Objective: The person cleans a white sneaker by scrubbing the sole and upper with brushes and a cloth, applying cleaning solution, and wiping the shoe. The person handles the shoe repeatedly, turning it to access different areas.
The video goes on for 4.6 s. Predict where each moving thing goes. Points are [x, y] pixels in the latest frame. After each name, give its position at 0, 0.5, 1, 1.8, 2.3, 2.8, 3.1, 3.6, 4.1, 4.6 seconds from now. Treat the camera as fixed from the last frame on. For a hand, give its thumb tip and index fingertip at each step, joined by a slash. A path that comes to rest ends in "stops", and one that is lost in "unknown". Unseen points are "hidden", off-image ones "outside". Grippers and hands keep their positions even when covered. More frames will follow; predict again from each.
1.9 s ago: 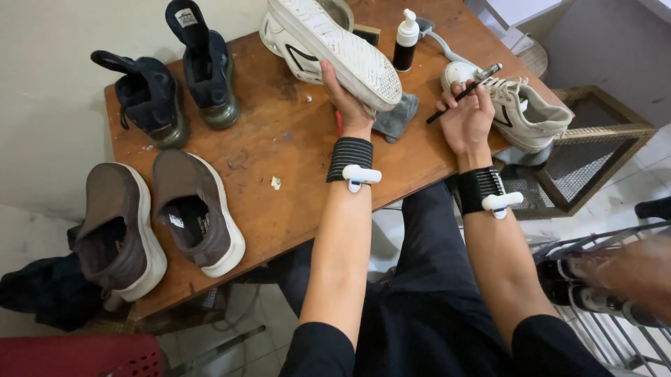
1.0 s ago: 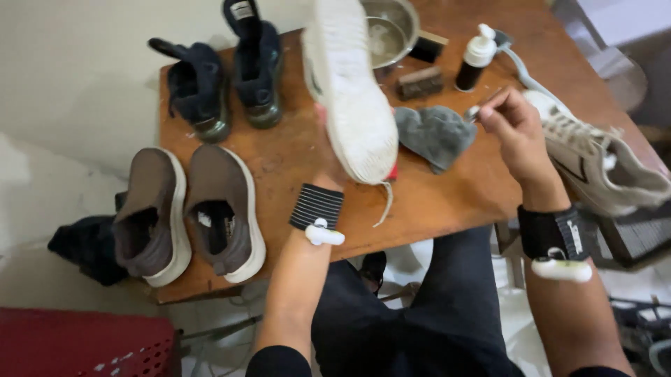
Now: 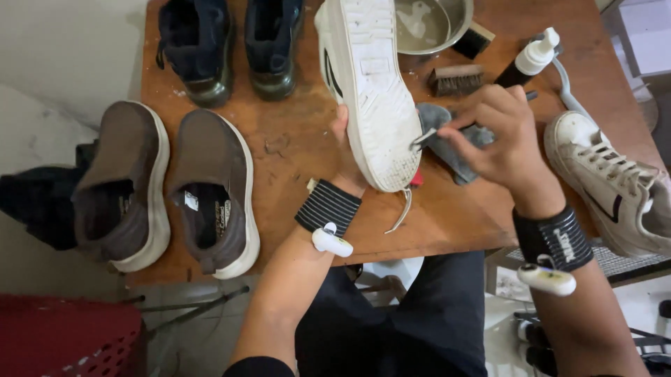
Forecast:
white sneaker with black stripe: [369, 89] [369, 88] [366, 87] [360, 83] [358, 84] [358, 83] [358, 82] [357, 81] [358, 80] [367, 83]
small black toothbrush: [467, 120] [466, 114] [451, 122] [451, 117] [444, 127] [442, 131] [449, 121] [442, 118] [439, 129] [444, 123]
left hand: [346, 100]/[390, 78] [339, 108]/[386, 83] [336, 106]/[378, 79] [335, 105]/[372, 80] [338, 103]/[373, 79] [334, 102]/[372, 80] [341, 99]/[372, 75] [334, 103]/[369, 76] [334, 104]/[371, 80] [345, 107]/[381, 84]
right hand: [441, 132]/[453, 132] [440, 122]/[454, 124] [433, 135]/[443, 133] [427, 128]/[438, 127] [420, 137]/[433, 134] [417, 140]/[428, 138] [425, 129]/[435, 126] [419, 126]/[431, 127] [416, 135]/[428, 135] [420, 127]/[433, 126]

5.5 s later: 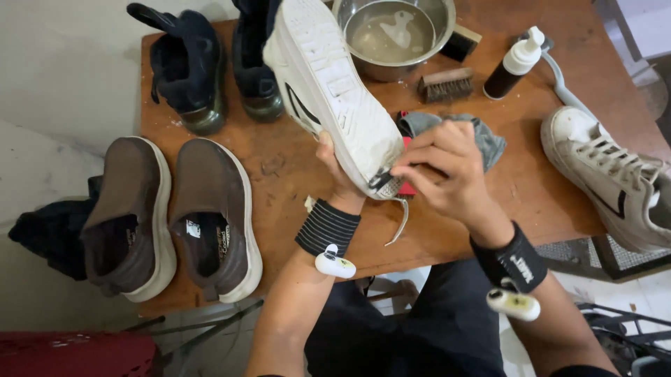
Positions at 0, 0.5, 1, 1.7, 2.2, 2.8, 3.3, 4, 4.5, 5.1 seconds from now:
white sneaker with black stripe: [333, 94] [348, 101] [353, 102] [358, 104] [355, 101] [355, 98] [355, 99] [357, 105] [356, 109] [365, 98]
small black toothbrush: [417, 157] [426, 151] [431, 146] [447, 118] [443, 114] [427, 149] [429, 146] [512, 140] [383, 122] [520, 83]
gray cloth: [467, 139] [467, 139] [467, 139] [467, 139] [467, 139] [467, 139] [467, 139] [470, 150] [374, 127] [443, 99]
left hand: [323, 131]/[343, 96] [328, 134]/[364, 97] [328, 135]/[374, 107] [326, 130]/[372, 104] [329, 131]/[373, 101] [319, 138]/[373, 98] [330, 134]/[370, 104] [329, 130]/[373, 107] [336, 139]/[376, 108] [312, 156]/[350, 127]
right hand: [390, 171]/[398, 170] [396, 167]/[404, 166] [403, 164]/[407, 155] [414, 136]/[436, 135] [413, 124]/[427, 123] [389, 164]/[402, 161] [392, 157]/[406, 167] [487, 153]/[493, 132] [359, 128]/[362, 104] [468, 92]/[466, 64]

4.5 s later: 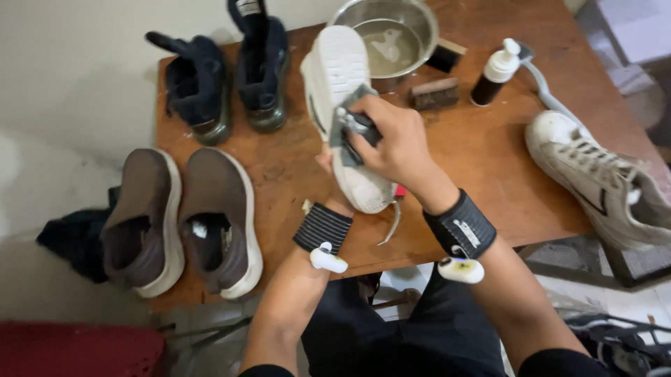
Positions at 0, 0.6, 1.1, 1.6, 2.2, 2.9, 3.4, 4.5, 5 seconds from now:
white sneaker with black stripe: [346, 117] [357, 108] [346, 108] [351, 118] [349, 104] [360, 118] [337, 116] [341, 116] [344, 119]
small black toothbrush: [369, 128] [482, 89] [357, 191] [447, 49] [388, 202] [545, 87] [410, 34] [403, 28] [439, 15]
gray cloth: [354, 131] [412, 105] [331, 160] [382, 83] [367, 192] [470, 182] stops
left hand: [329, 145]/[365, 117] [309, 161]/[344, 135] [299, 190]/[335, 161] [309, 169]/[354, 133] [302, 155]/[356, 113] [332, 138]/[380, 110] [308, 135]/[357, 105] [313, 134]/[366, 109] [314, 138]/[370, 111]
right hand: [347, 134]/[349, 113] [437, 98]/[435, 74] [340, 195]/[347, 173] [400, 63]/[409, 37] [382, 212]/[381, 203] [538, 93]/[528, 84] [409, 43]/[403, 43] [407, 31]/[411, 23] [427, 19]/[424, 4]

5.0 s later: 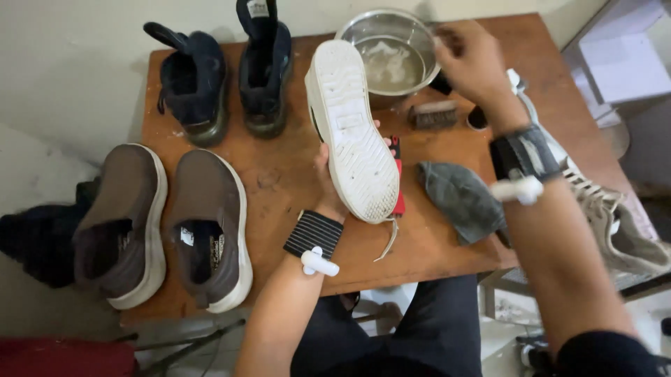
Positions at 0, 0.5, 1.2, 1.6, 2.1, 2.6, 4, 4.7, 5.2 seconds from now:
white sneaker with black stripe: [352, 131] [371, 133] stops
small black toothbrush: [449, 40] [532, 70] [480, 101] [410, 123] [408, 128] [383, 122] [536, 89] [534, 75] [424, 119]
black foam bottle with white pump: [493, 104] [501, 101] [439, 136] [411, 141] [410, 144] [398, 137] [489, 114] [492, 103] [492, 103]
left hand: [321, 148]/[378, 125] [343, 148]/[395, 128] [343, 136]/[383, 120] [345, 134]/[388, 123] [344, 136]/[388, 125] [350, 143]/[389, 127] [335, 143]/[386, 121] [338, 142]/[388, 125] [343, 147]/[397, 139]
right hand: [437, 42]/[435, 27] [484, 105]/[524, 92] [443, 125]/[459, 87] [387, 147]/[388, 113] [386, 148]/[400, 127] [388, 146]/[386, 116] [471, 106]/[523, 93] [529, 107]/[519, 105] [415, 113]/[437, 114]

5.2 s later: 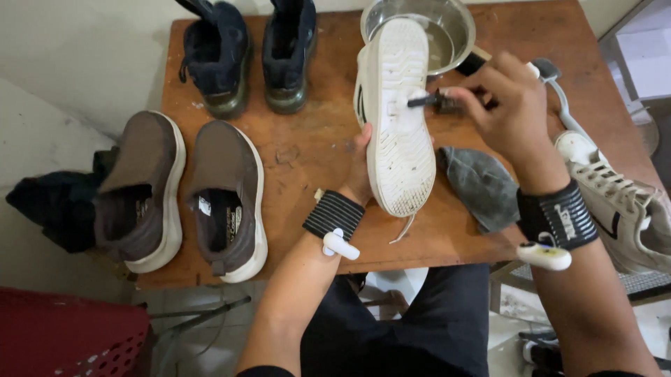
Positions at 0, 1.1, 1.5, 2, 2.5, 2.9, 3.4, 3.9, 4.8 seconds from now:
small black toothbrush: [453, 97] [439, 123] [460, 107] [464, 101] [468, 106] [435, 118] [448, 105] [443, 97] [453, 92]
left hand: [366, 125]/[422, 119] [373, 134]/[425, 113] [379, 135]/[421, 113] [377, 137]/[419, 118] [379, 138]/[419, 110] [380, 132]/[414, 120] [382, 136]/[410, 111] [385, 140]/[409, 118] [381, 144]/[429, 119]
right hand: [444, 91]/[467, 93] [428, 128]/[435, 124] [449, 102]/[453, 98] [455, 95]/[458, 90] [454, 105]/[459, 99] [427, 116]/[435, 116] [437, 106]/[447, 106] [435, 92]/[442, 100] [445, 88]/[452, 90]

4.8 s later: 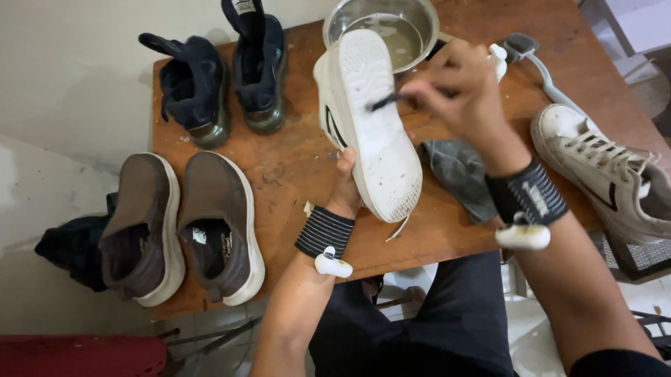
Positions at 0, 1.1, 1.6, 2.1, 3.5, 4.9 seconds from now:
small black toothbrush: [412, 93] [421, 108] [425, 104] [425, 103] [401, 131] [407, 91]
left hand: [348, 155]/[396, 122] [340, 149]/[385, 116] [341, 149]/[392, 118] [334, 157]/[391, 119] [343, 146]/[393, 118] [347, 155]/[389, 120]
right hand: [402, 91]/[412, 91] [411, 107]/[418, 99] [415, 105]/[421, 98] [416, 98]/[419, 91] [391, 139]/[400, 131] [398, 85]/[405, 83]

